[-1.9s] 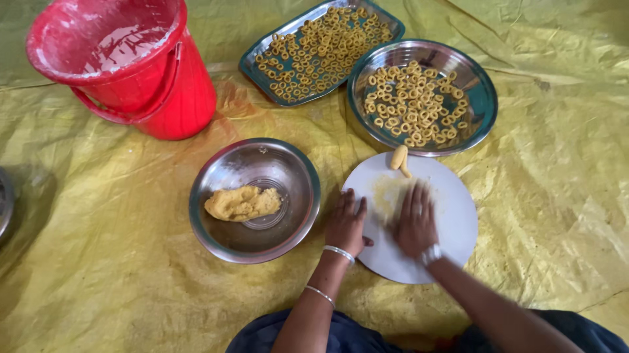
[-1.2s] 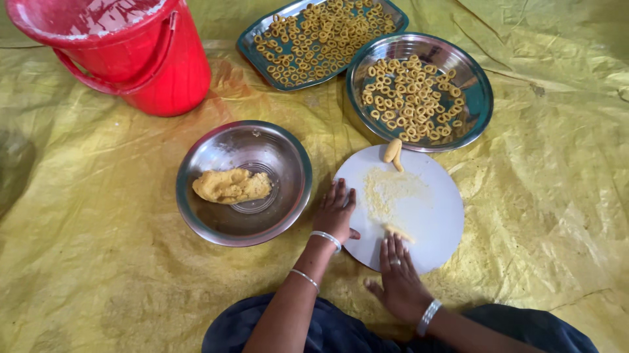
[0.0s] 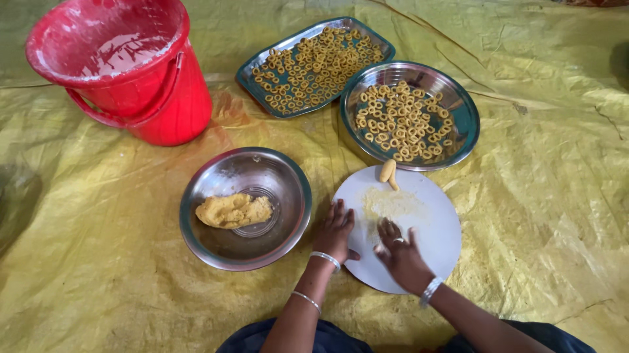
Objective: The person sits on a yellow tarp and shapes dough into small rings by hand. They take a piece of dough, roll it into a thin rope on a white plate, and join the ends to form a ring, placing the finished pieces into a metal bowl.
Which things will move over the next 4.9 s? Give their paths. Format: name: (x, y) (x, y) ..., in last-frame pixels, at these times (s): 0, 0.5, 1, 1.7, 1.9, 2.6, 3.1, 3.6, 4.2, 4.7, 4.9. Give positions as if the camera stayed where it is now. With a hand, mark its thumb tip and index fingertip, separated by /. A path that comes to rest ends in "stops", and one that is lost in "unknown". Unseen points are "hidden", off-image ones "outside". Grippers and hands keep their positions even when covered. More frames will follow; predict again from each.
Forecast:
thin rope of yellow dough: (391, 236) (392, 231) hidden hidden hidden (411, 221) (401, 229) (414, 243) hidden hidden hidden
left hand: (357, 261)/(352, 210) (367, 260)/(352, 208) (358, 276)/(350, 206) (355, 255)/(348, 205) (353, 237)/(345, 204) (356, 241)/(346, 207) (355, 232)/(347, 204) (354, 228)/(346, 204) stops
right hand: (382, 245)/(387, 228) (407, 219)/(428, 196) (376, 260)/(383, 218) (381, 252)/(389, 214) (378, 261)/(381, 226) (395, 239)/(411, 208) (412, 245)/(401, 224) (376, 278)/(392, 237) (379, 248)/(397, 216) (386, 231)/(406, 200) (388, 219)/(411, 190)

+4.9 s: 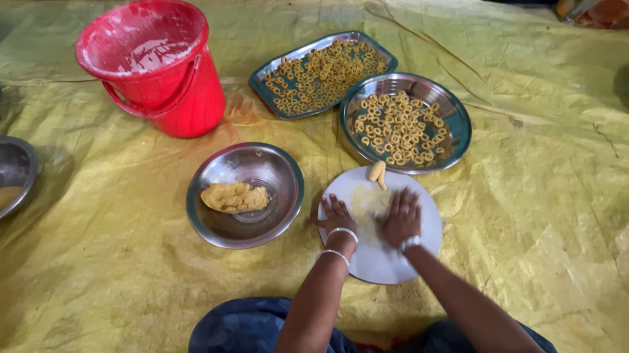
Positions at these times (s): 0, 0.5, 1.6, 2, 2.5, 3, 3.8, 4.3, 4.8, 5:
thin rope of yellow dough: hidden (393, 202) (384, 214) (381, 215) (389, 220) (397, 226) (396, 229) (369, 227) (378, 219) (370, 235)
left hand: (347, 224)/(341, 199) (345, 226)/(340, 202) (346, 251)/(340, 205) (348, 255)/(342, 205) (346, 244)/(340, 204) (345, 258)/(340, 200) (348, 252)/(341, 203) (347, 261)/(340, 203) (350, 254)/(343, 202) (347, 259)/(343, 204)
right hand: (376, 218)/(399, 192) (374, 210)/(400, 188) (369, 234)/(388, 205) (367, 233)/(383, 206) (365, 240)/(379, 208) (356, 241)/(370, 207) (358, 234)/(367, 203) (371, 232)/(390, 201) (381, 220)/(403, 192) (362, 243)/(376, 211)

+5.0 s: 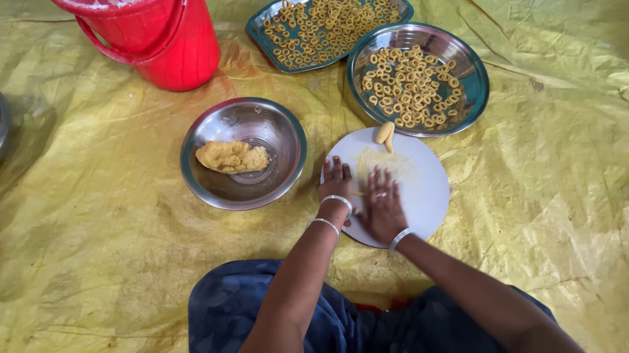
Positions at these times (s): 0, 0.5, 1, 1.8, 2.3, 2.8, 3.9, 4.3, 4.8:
thin rope of yellow dough: (371, 196) (378, 191) (385, 185) (384, 185) (389, 177) (389, 190) (402, 190) stops
right hand: (362, 204)/(379, 172) (358, 208)/(378, 170) (376, 197)/(403, 164) (376, 217)/(396, 182) (382, 205)/(405, 174) (423, 191)/(429, 183) (361, 201)/(375, 169) (359, 207)/(373, 172) (353, 199)/(369, 168)

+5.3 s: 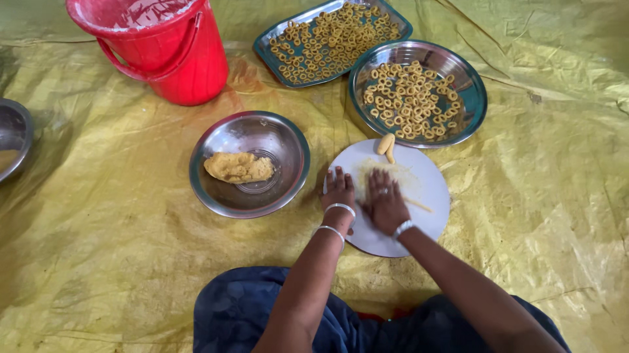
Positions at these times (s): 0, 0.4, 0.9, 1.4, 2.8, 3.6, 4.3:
left hand: (349, 225)/(347, 175) (348, 203)/(346, 170) (344, 229)/(341, 174) (346, 229)/(343, 174) (345, 232)/(342, 176) (417, 349)/(422, 341) outside/(409, 341)
right hand: (361, 205)/(372, 176) (358, 229)/(365, 194) (350, 229)/(362, 193) (355, 215)/(371, 182) (396, 223)/(411, 189) (527, 256)/(524, 249) (628, 317)/(628, 294)

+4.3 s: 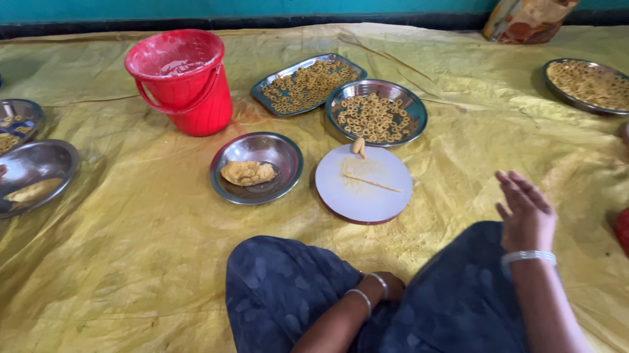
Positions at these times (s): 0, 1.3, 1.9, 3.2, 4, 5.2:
thin rope of yellow dough: (371, 182) (371, 182) (378, 180) (376, 188) (376, 182) (352, 174)
left hand: (410, 301)/(403, 297) (335, 209)/(330, 209) (342, 208)/(321, 185) (321, 189)/(315, 177) (321, 170)/(325, 163) (354, 187)/(359, 191)
right hand: (512, 187)/(511, 177) (427, 186)/(425, 175) (408, 192)/(405, 184) (341, 186)/(352, 163) (336, 195)/(350, 171) (349, 161)/(350, 154)

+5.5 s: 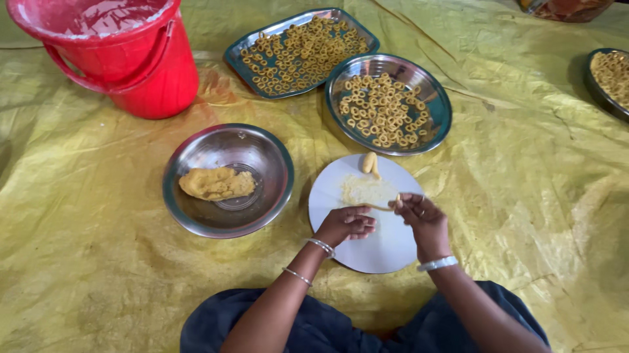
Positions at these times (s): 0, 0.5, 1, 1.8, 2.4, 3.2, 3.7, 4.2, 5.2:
thin rope of yellow dough: (379, 207) (392, 210) (384, 215) (383, 220) (382, 226) (378, 230) (387, 229) (390, 228) (377, 218)
left hand: (365, 220)/(369, 210) (388, 207)/(381, 193) (381, 209)/(379, 203) (377, 215)/(379, 216) (377, 223)/(361, 200) (374, 233)/(364, 211) (380, 225)/(379, 218) (382, 230)/(386, 227) (360, 190)/(362, 183)
right hand: (399, 206)/(400, 198) (409, 214)/(407, 209) (395, 219)/(394, 212) (390, 225)/(393, 221) (391, 227)/(393, 218) (395, 224)/(392, 220) (400, 217)/(399, 210) (410, 206)/(409, 202) (407, 213)/(405, 203)

